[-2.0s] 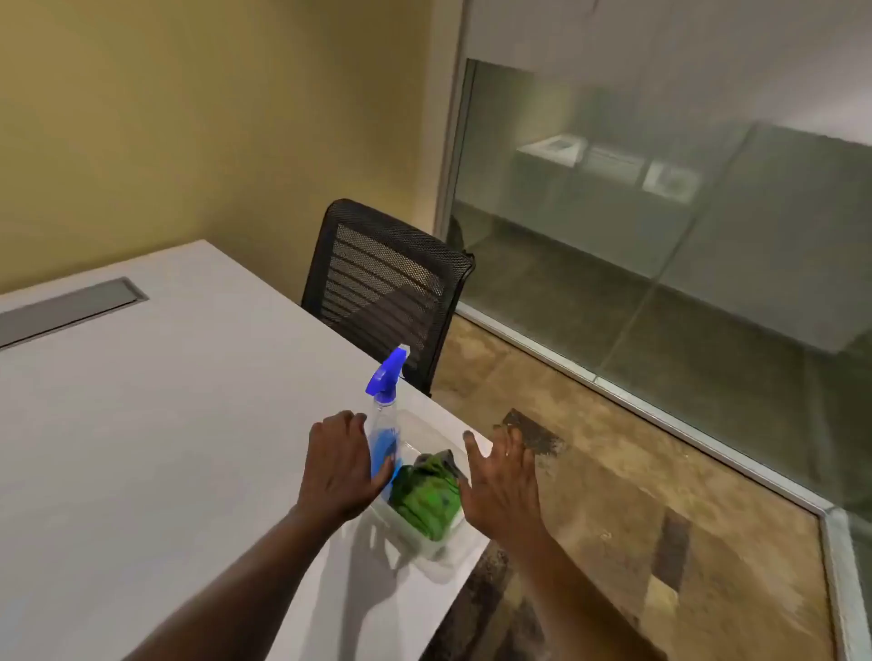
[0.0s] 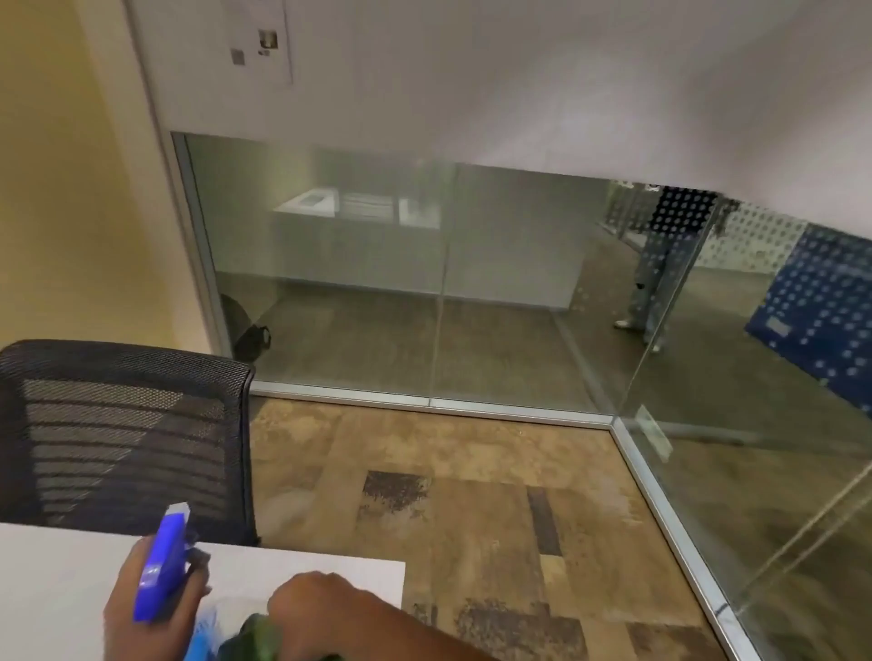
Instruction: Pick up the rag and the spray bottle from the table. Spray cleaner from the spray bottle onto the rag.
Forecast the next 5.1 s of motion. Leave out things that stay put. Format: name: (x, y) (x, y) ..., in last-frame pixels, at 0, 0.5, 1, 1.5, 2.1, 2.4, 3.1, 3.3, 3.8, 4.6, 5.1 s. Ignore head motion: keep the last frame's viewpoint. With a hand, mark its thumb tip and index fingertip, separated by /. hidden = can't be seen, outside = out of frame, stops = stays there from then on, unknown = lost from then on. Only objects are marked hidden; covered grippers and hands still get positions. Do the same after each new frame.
green rag: (251, 642) (250, 598) (273, 581) (312, 566) (303, 565) (305, 557) (309, 539) (310, 532) (323, 518) (384, 516) (378, 527)
clear spray bottle with blue nozzle: hidden (159, 624) outside outside outside outside outside outside outside outside outside
right hand: (294, 600)/(296, 598) (255, 600)/(274, 569) (275, 540)/(294, 517) (324, 552)/(320, 504) (316, 544)/(315, 509) (318, 545)/(319, 509) (324, 530)/(322, 495) (326, 524)/(322, 490) (342, 504)/(341, 478) (400, 509)/(392, 489) (396, 517)/(393, 495)

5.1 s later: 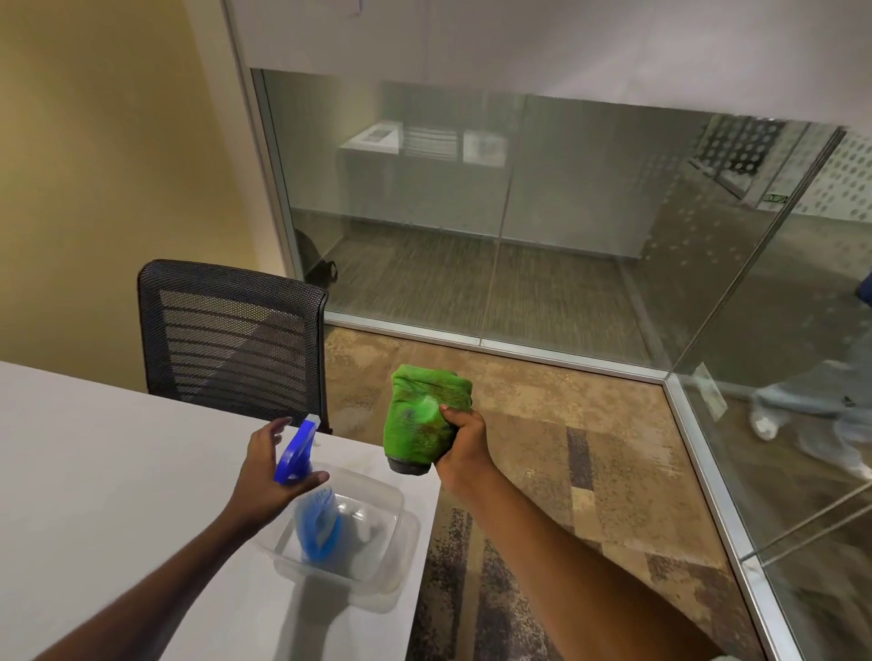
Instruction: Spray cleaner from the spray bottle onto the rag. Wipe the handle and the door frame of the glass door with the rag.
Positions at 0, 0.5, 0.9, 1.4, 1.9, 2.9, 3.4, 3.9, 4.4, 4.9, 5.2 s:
green rag: (421, 417) (436, 413) (566, 391) outside hidden hidden hidden hidden hidden hidden hidden
left hand: (328, 475)/(292, 424) (320, 451)/(299, 382) (485, 389)/(453, 323) outside unknown
right hand: (435, 413)/(435, 400) (452, 405)/(448, 389) (591, 388)/(575, 364) outside unknown

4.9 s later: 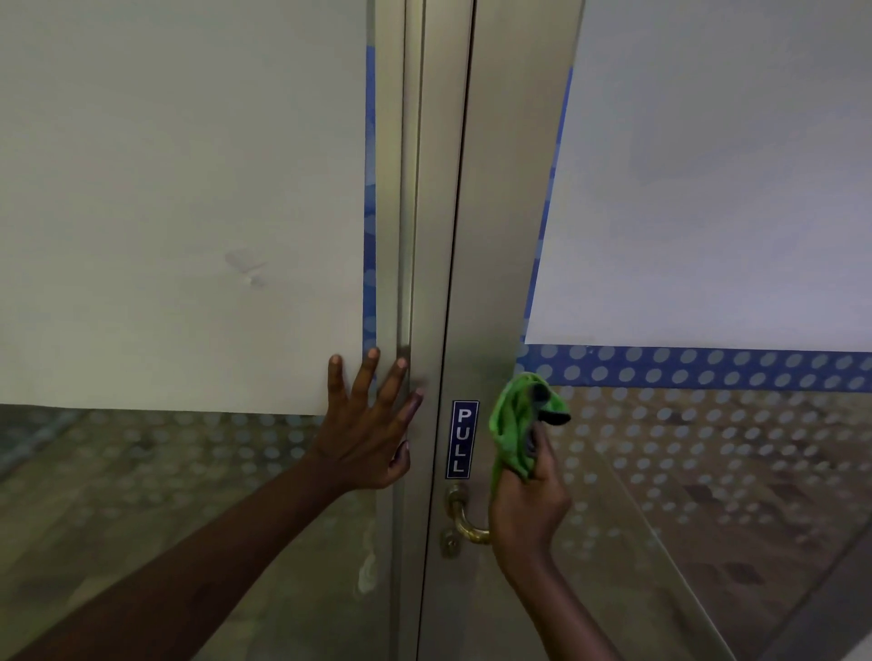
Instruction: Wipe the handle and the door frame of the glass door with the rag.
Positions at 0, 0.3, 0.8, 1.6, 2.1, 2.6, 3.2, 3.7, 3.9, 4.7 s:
green rag: (519, 424) (485, 417) (523, 488) (467, 504) (476, 521) (518, 533) (544, 525) (560, 500) (582, 481) (467, 566)
right hand: (510, 453)/(529, 405) (488, 455)/(480, 422) (526, 495)/(512, 461) (449, 569)/(447, 536) (465, 555)/(458, 534) (513, 556)/(507, 556) (556, 547)/(534, 540) (592, 526)/(566, 497) (601, 516)/(578, 490) (468, 583)/(457, 550)

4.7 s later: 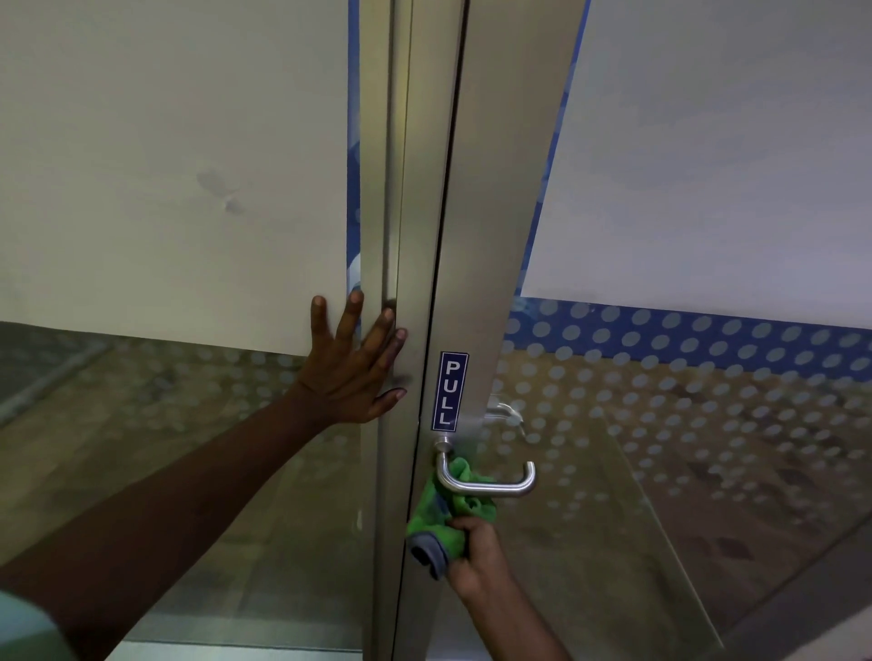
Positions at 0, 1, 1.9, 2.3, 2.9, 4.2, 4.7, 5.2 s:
green rag: (446, 515) (527, 520) (473, 466) (446, 457) (488, 464) (497, 576) (500, 542) (455, 508)
left hand: (406, 378)/(404, 311) (407, 384)/(404, 313) (407, 381)/(402, 310) (407, 382)/(404, 313) (407, 381)/(404, 311) (407, 381)/(402, 312) (396, 405)/(387, 331) (356, 428)/(342, 358)
right hand: (444, 531)/(437, 499) (528, 511)/(531, 481) (498, 483)/(481, 457) (449, 474)/(455, 440) (512, 466)/(496, 439) (507, 588)/(486, 546) (527, 510)/(483, 501) (469, 482)/(458, 479)

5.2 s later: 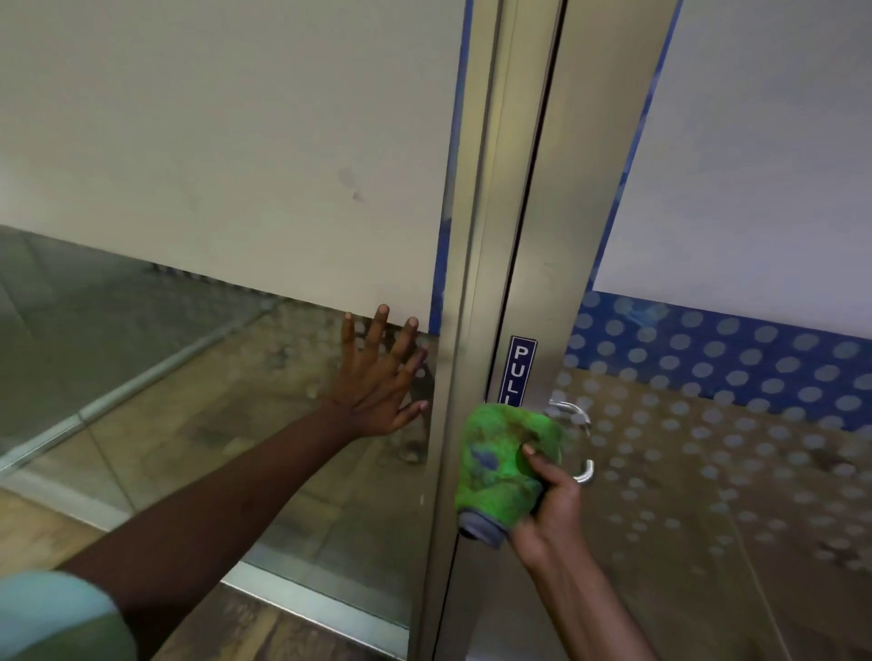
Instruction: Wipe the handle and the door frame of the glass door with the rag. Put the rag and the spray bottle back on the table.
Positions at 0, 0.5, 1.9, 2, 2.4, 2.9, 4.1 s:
green rag: (501, 469) (389, 432) hidden hidden hidden hidden hidden
left hand: (427, 390)/(423, 328) (325, 404)/(307, 350) unknown
right hand: (518, 451)/(507, 441) (391, 414)/(392, 388) unknown

